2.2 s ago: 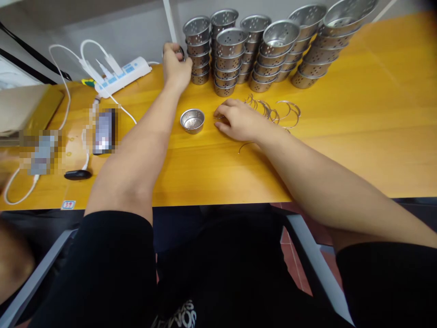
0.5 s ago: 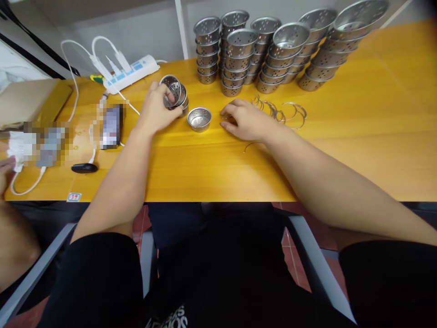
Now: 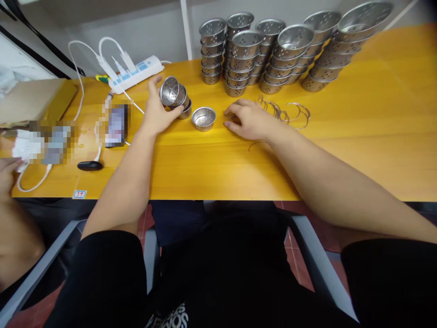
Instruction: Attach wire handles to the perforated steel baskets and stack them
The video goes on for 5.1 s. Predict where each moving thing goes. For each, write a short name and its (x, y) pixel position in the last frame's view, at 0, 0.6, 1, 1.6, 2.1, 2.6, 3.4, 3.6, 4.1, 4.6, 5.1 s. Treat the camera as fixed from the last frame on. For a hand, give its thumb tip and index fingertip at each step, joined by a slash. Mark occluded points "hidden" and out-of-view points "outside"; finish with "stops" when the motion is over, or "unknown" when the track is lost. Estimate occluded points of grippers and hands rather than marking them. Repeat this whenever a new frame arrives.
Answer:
perforated steel basket: (203, 118) (211, 126) (209, 131) stops
perforated steel basket: (171, 91) (184, 97) (191, 96) (208, 103) (205, 109) (218, 104) (206, 107) (206, 108) (201, 107) (177, 83) (210, 93)
perforated steel basket: (182, 100) (190, 111) (188, 110) (200, 119) (198, 121) (199, 119) (189, 113) (189, 113) (185, 112) (170, 102) (188, 108)
perforated steel basket: (185, 110) (187, 120) stops
curved wire handle: hidden hidden hidden hidden hidden hidden hidden (217, 114) (212, 118) (222, 117) (230, 117)
left hand: (185, 110)/(174, 79) (194, 115)/(183, 92) (197, 120)/(186, 93) (215, 140)/(210, 86) (212, 142)/(213, 96) (211, 144)/(213, 90) (206, 126)/(209, 93) (206, 127)/(209, 93) (200, 128)/(203, 92) (182, 105)/(171, 75) (203, 118)/(198, 84)
right hand: (224, 123)/(221, 117) (212, 137)/(214, 136) (211, 124)/(204, 103) (205, 128)/(198, 113) (207, 139)/(208, 127) (207, 131)/(209, 123) (210, 134)/(210, 124) (214, 126)/(211, 118) (216, 128)/(219, 120) unknown

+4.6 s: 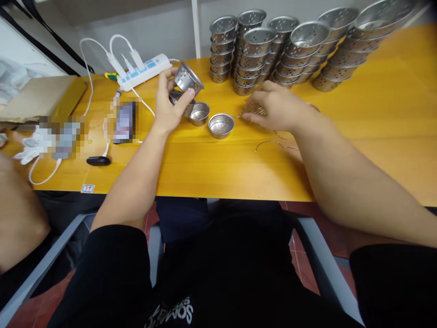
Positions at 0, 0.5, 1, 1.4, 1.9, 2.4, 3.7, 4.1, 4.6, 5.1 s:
perforated steel basket: (188, 80) (222, 90) (226, 98) (225, 97) (225, 97) (225, 97) (211, 108) (210, 113) stops
perforated steel basket: (178, 99) (197, 106) (199, 100) (202, 97) (211, 108) (213, 109) (199, 91) (208, 99) (212, 103) (211, 102)
left hand: (190, 103)/(180, 72) (211, 115)/(207, 82) (210, 118)/(193, 75) (211, 119)/(202, 81) (216, 130)/(217, 94) (217, 132)/(220, 95) (201, 107)/(191, 82) (209, 112)/(206, 94) (208, 116)/(213, 101) (208, 115)/(212, 102)

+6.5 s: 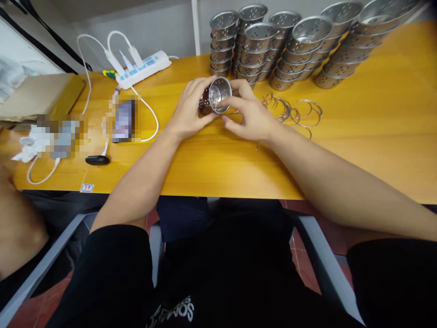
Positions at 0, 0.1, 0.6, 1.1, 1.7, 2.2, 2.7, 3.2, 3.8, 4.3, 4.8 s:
perforated steel basket: (217, 96) (216, 95) (217, 99) (214, 99) (216, 102) (180, 74) (201, 80) (207, 87) stops
perforated steel basket: (193, 116) (193, 116) (193, 116) (193, 116) (193, 116) (193, 116) (193, 116) (193, 116) (193, 116) (187, 86) (211, 111)
curved wire handle: hidden hidden hidden (224, 104) (226, 106) (238, 108) hidden hidden hidden hidden hidden
left hand: (220, 115)/(221, 78) (219, 114)/(221, 74) (216, 120)/(224, 83) (214, 120)/(224, 82) (212, 118)/(226, 86) (190, 89)/(177, 52) (212, 100)/(207, 77) (211, 102)/(209, 70) (205, 116)/(196, 78) (198, 108)/(191, 64) (212, 132)/(220, 99)
right hand: (217, 123)/(207, 103) (217, 124)/(207, 100) (214, 127)/(211, 108) (215, 118)/(213, 104) (218, 123)/(226, 111) (229, 116)/(240, 108) (218, 120)/(215, 95) (215, 127)/(211, 85) (216, 126)/(212, 90) (216, 122)/(211, 108) (211, 131)/(203, 103)

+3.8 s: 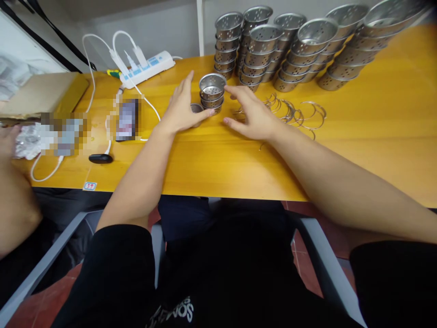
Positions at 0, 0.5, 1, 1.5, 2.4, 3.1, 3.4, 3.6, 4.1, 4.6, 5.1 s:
perforated steel basket: (196, 109) (194, 85) (217, 110) (213, 114) (215, 117) (212, 119) (210, 118) (211, 117) (189, 70) (210, 71) (212, 78)
curved wire handle: hidden hidden hidden hidden (223, 119) (222, 120) (224, 119) (242, 111) (243, 108) hidden hidden
left hand: (208, 116)/(199, 77) (202, 108)/(196, 64) (215, 132)/(224, 99) (213, 134)/(219, 111) (218, 139)/(221, 107) (211, 137)/(218, 112) (215, 138)/(216, 113) (212, 129)/(212, 120) (199, 77)/(190, 49) (222, 91)/(213, 45) (220, 89)/(217, 60)
right hand: (220, 126)/(215, 90) (220, 122)/(214, 108) (214, 130)/(207, 103) (214, 139)/(211, 123) (214, 136)/(221, 126) (214, 135)/(222, 128) (218, 129)/(224, 121) (229, 118)/(236, 110) (225, 121)/(228, 103) (220, 128)/(218, 99) (219, 129)/(216, 101)

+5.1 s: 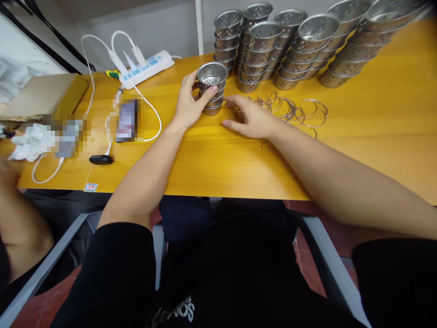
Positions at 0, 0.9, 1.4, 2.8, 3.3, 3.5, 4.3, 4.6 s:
perforated steel basket: (214, 94) (213, 90) (204, 68) stops
perforated steel basket: (213, 110) (217, 109) (204, 86) stops
perforated steel basket: (214, 102) (216, 99) (204, 78) stops
perforated steel basket: (212, 77) (212, 78) (204, 54) stops
perforated steel basket: (265, 35) (265, 35) (265, 35) (265, 35) (265, 35) (265, 35) (265, 33) (263, 17)
left hand: (221, 88)/(216, 59) (219, 103)/(207, 115) (214, 115)/(214, 99) (209, 123)/(210, 106) stops
right hand: (220, 128)/(216, 101) (221, 123)/(219, 106) (221, 122)/(220, 104) (265, 113)/(276, 114) (260, 85)/(267, 60) unknown

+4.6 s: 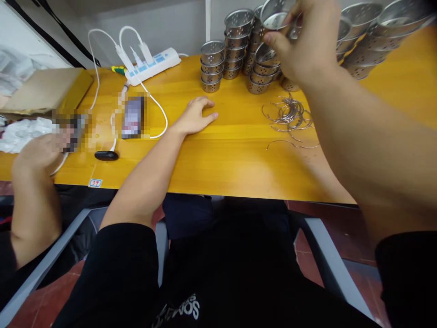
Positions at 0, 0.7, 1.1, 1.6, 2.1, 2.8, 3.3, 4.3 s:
perforated steel basket: (277, 16) (221, 97) (218, 99) (214, 99) (215, 101) (215, 102) (228, 111) (230, 102)
curved wire handle: hidden hidden hidden hidden (282, 105) (265, 97) (234, 90) (246, 98)
left hand: (212, 120)/(213, 106) (226, 123)/(223, 83) (222, 120)/(219, 85) (224, 116)/(216, 89) (222, 120)/(218, 92) (223, 121)/(219, 88) (231, 138)/(234, 98) (235, 129)/(234, 94)
right hand: (234, 59)/(248, 47) (218, 121)/(219, 62) (274, 105)/(276, 91) (287, 109)/(285, 109) (290, 105)/(283, 105) (274, 93)/(275, 94) (232, 105)/(241, 107) (225, 112)/(234, 85)

